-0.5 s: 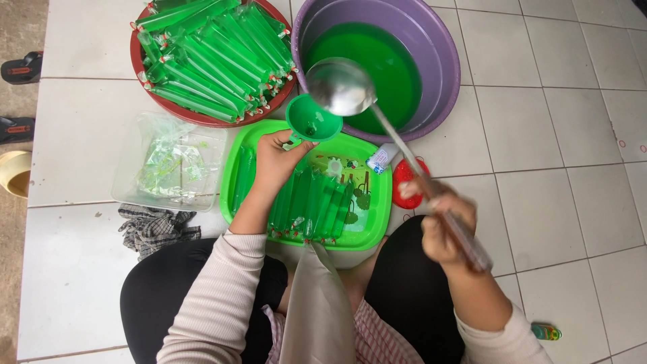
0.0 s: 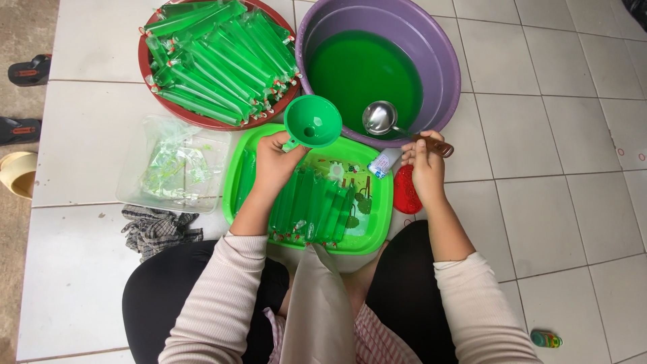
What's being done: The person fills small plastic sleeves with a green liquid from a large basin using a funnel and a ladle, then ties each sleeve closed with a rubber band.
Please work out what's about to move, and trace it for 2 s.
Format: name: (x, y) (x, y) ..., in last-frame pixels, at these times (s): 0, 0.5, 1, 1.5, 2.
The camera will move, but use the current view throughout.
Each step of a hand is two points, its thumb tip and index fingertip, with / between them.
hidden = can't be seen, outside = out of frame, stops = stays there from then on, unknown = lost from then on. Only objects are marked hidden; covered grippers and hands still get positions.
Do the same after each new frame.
metal ladle with wooden handle: (404, 132) (421, 108) (390, 140) (408, 132) (417, 120)
right hand: (424, 140)/(420, 135) (493, 122)/(470, 111) (434, 218)/(434, 197) (419, 148)/(419, 142) (486, 137)/(464, 125)

